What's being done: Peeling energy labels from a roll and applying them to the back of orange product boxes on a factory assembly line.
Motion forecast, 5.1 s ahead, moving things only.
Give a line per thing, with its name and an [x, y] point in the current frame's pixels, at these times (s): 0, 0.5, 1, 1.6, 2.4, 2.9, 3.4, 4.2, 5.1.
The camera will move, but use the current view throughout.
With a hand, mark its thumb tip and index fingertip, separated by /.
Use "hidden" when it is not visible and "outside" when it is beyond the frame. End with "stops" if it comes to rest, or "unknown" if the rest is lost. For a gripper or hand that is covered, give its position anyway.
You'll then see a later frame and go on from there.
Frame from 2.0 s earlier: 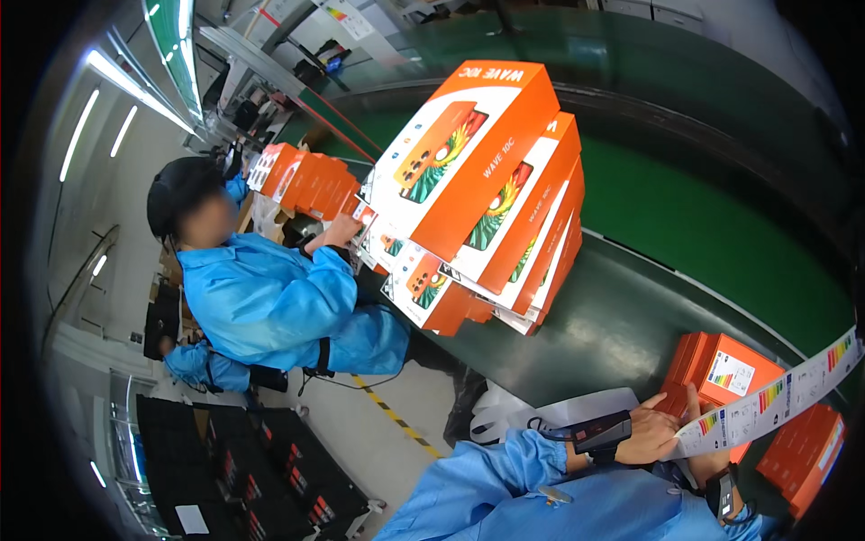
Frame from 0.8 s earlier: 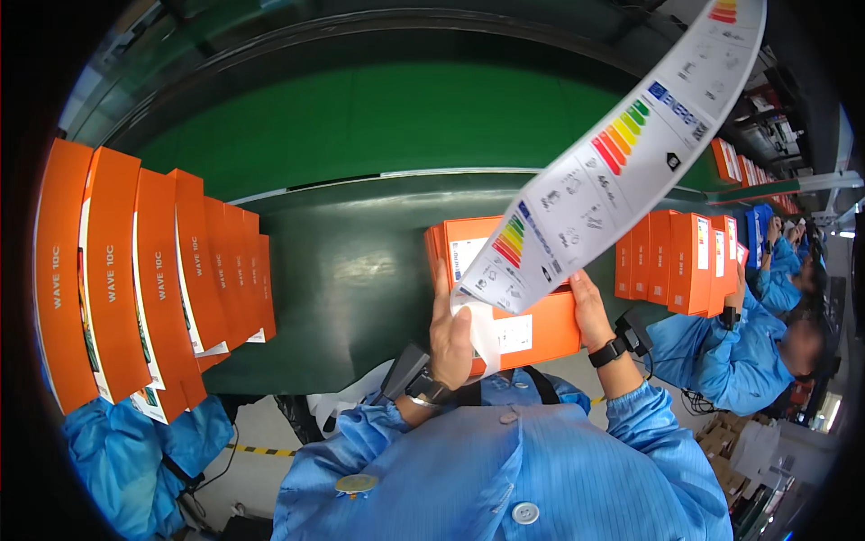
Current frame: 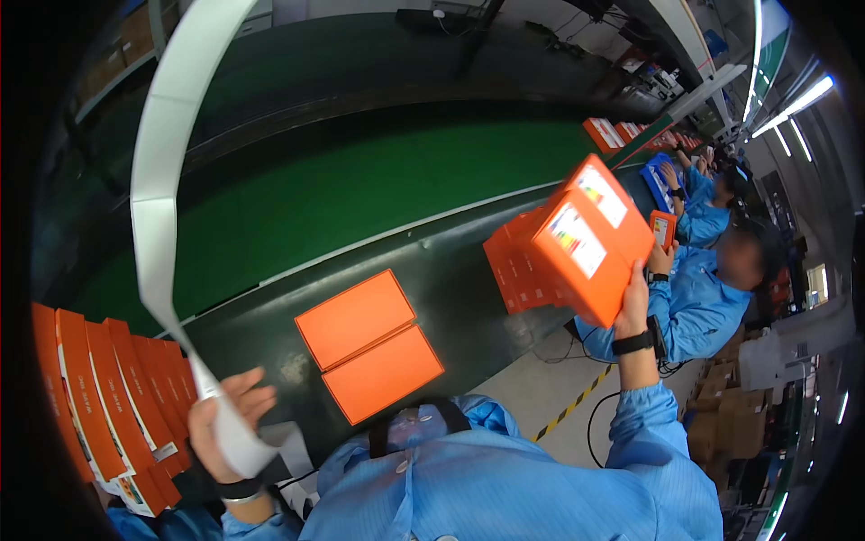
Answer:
strip of energy labels: [203, 379] [156, 424] [246, 370] [276, 262] [242, 206] [243, 246] [255, 369] [228, 448] [247, 394]
pair of orange boxes: [595, 237] [615, 230] [603, 232] stops
energy label sticker: hidden hidden hidden hidden hidden hidden hidden [271, 494] [304, 458]
left hand: [200, 398]/[240, 373] [182, 462]/[203, 433] [259, 466]/[268, 469] unknown

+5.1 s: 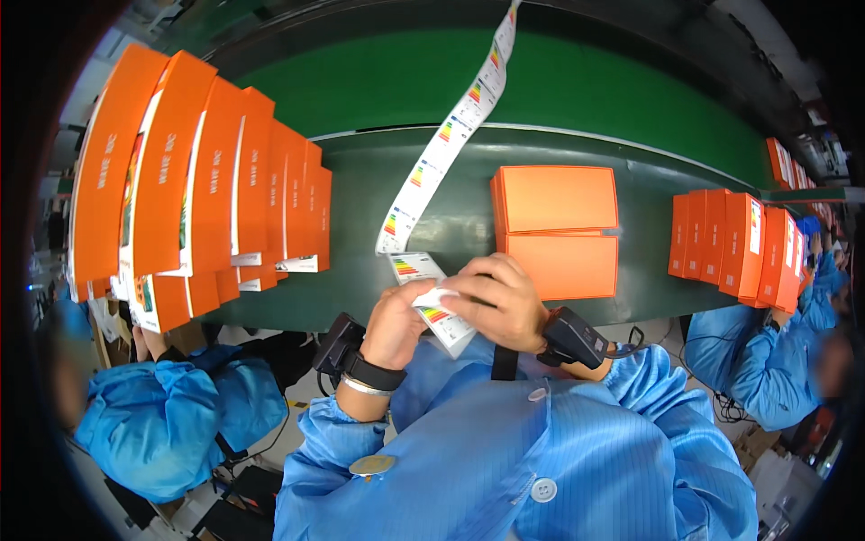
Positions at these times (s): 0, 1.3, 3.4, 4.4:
strip of energy labels: [406, 223] [411, 212] [428, 211] [441, 220]
energy label sticker: [443, 319] [523, 205] [537, 199] [537, 199]
energy label sticker: hidden [482, 261] [464, 301] [530, 275]
left hand: [422, 277]/[441, 278] [502, 280]/[510, 266] [457, 269]/[477, 256] [455, 298]/[469, 304]
right hand: [459, 311]/[449, 297] [539, 207]/[502, 164] [477, 278]/[465, 257] [535, 266]/[508, 228]

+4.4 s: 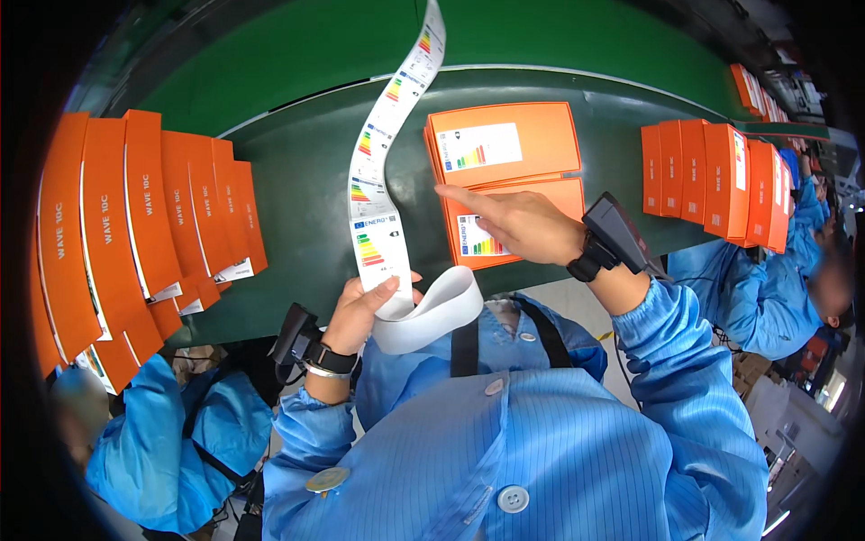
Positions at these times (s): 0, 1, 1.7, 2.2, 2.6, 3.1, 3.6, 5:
strip of energy labels: [369, 189] [379, 189] [381, 189] [384, 175] [370, 137] [464, 65] [442, 71] [359, 152]
pair of orange boxes: [510, 181] [510, 181] [510, 181] [510, 181] [505, 183] [643, 172] [778, 198] [786, 202]
energy label sticker: [478, 146] [478, 146] [478, 146] [478, 146] [474, 146] [650, 108] [785, 172] hidden
energy label sticker: [484, 235] [475, 232] [462, 236] [492, 223] [485, 226] [601, 229] [800, 179] hidden
energy label sticker: [380, 250] [419, 263] [423, 265] [432, 257] [422, 186] [489, 146] [334, 134] [406, 295]
left hand: [399, 278]/[418, 279] [440, 287]/[452, 272] [438, 289]/[451, 276] [442, 283]/[453, 275] [442, 194]/[451, 180] [532, 182]/[522, 135] [343, 149]/[375, 108] [381, 252]/[417, 230]
right hand: [488, 224]/[448, 186] [479, 219]/[440, 179] [470, 231]/[433, 189] [515, 188]/[542, 138] [555, 160]/[562, 147] [700, 197]/[682, 168] [800, 247]/[785, 230] [423, 270]/[397, 244]

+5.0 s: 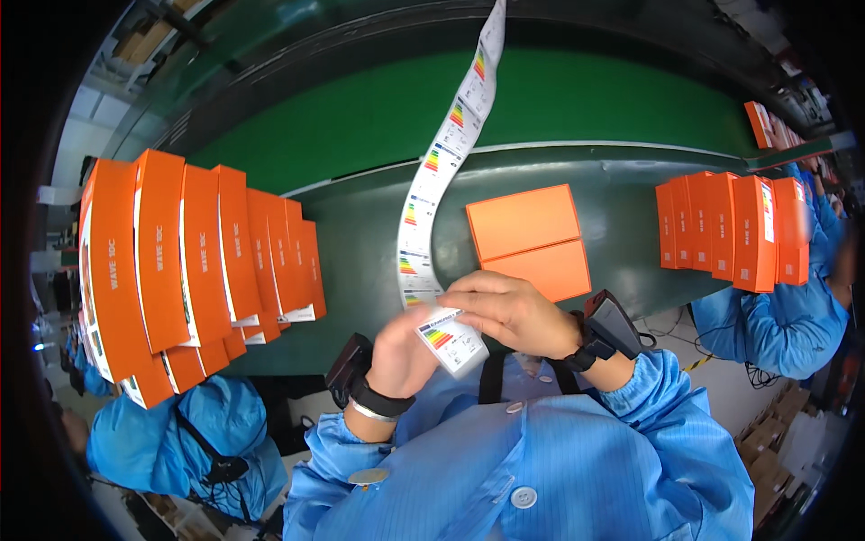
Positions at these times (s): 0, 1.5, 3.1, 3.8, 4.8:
strip of energy labels: [416, 230] [404, 234] [432, 224] [421, 247] [425, 249]
energy label sticker: [450, 339] [496, 238] [504, 227] stops
energy label sticker: hidden [453, 270] [469, 278] [465, 323] [510, 291]
left hand: [432, 306]/[459, 291] [476, 282]/[480, 272] [475, 295]/[478, 287] [448, 288]/[463, 282] [454, 314]/[466, 313]
right hand: [463, 321]/[444, 301] [498, 229]/[460, 200] [491, 245]/[489, 202] [475, 306]/[469, 291] [519, 284]/[478, 260]

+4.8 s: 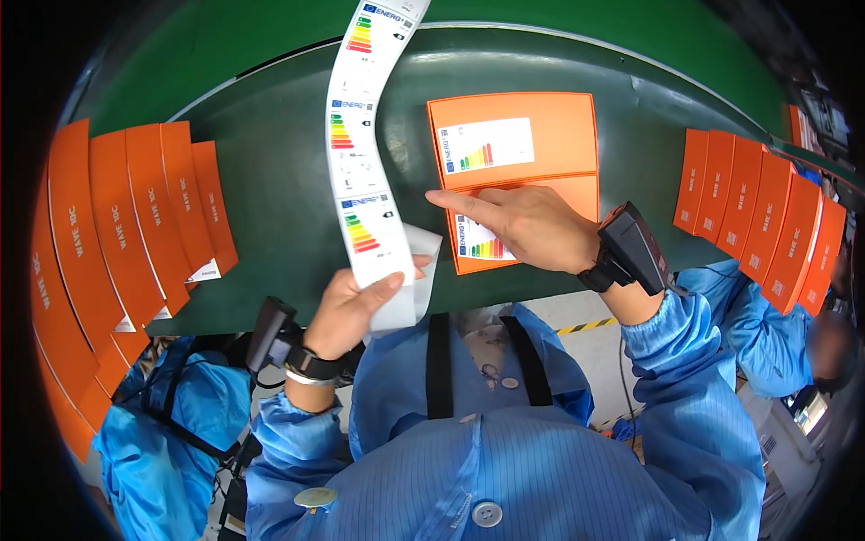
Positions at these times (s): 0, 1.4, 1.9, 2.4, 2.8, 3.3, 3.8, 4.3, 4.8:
strip of energy labels: [357, 169] [379, 156] [331, 100] [598, 48] [628, 6] [349, 48] [204, 214] [86, 381] [472, 221]
pair of orange boxes: [516, 181] [516, 181] [519, 168] [642, 190] [684, 189] [681, 184] [674, 171] [709, 182] hidden
energy label sticker: [487, 145] [487, 145] [497, 138] [664, 158] [715, 170] [713, 174] [703, 163] [735, 186] hidden
energy label sticker: [484, 238] [474, 230] [501, 221] [594, 184] [640, 165] [646, 147] [655, 148] [700, 166] hidden
left hand: [398, 272]/[417, 266] [445, 280]/[449, 273] [440, 189]/[450, 178] [608, 126]/[608, 134] [634, 85]/[637, 89] [245, 268]/[280, 253] [222, 428]/[227, 412] outside [340, 374]/[332, 366]
right hand: [497, 225]/[438, 189] [474, 222]/[486, 159] [553, 161]/[578, 131] [633, 219]/[639, 220] [638, 222]/[679, 241] [581, 198]/[618, 159] [620, 199]/[650, 175] [558, 121]/[560, 80] [191, 188]/[188, 169]

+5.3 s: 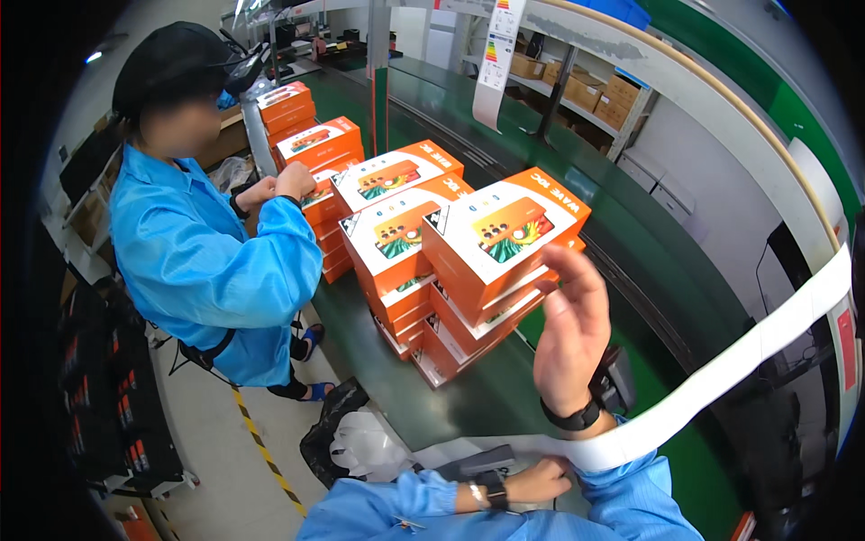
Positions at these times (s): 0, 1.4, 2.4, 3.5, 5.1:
strip of energy labels: [608, 449] [542, 335] [523, 356] [596, 447] [578, 460]
stack of orange-and-white phone boxes: [493, 250] [440, 228] [438, 258] [408, 288] [583, 499]
left hand: [564, 482]/[577, 473] [352, 285]/[311, 272] [364, 294]/[358, 274] [352, 348]/[359, 340] [546, 492]/[546, 467]
right hand: [550, 298]/[559, 255] [455, 176]/[399, 122] [582, 258]/[550, 263] [545, 302]/[527, 305] [660, 527]/[656, 512]

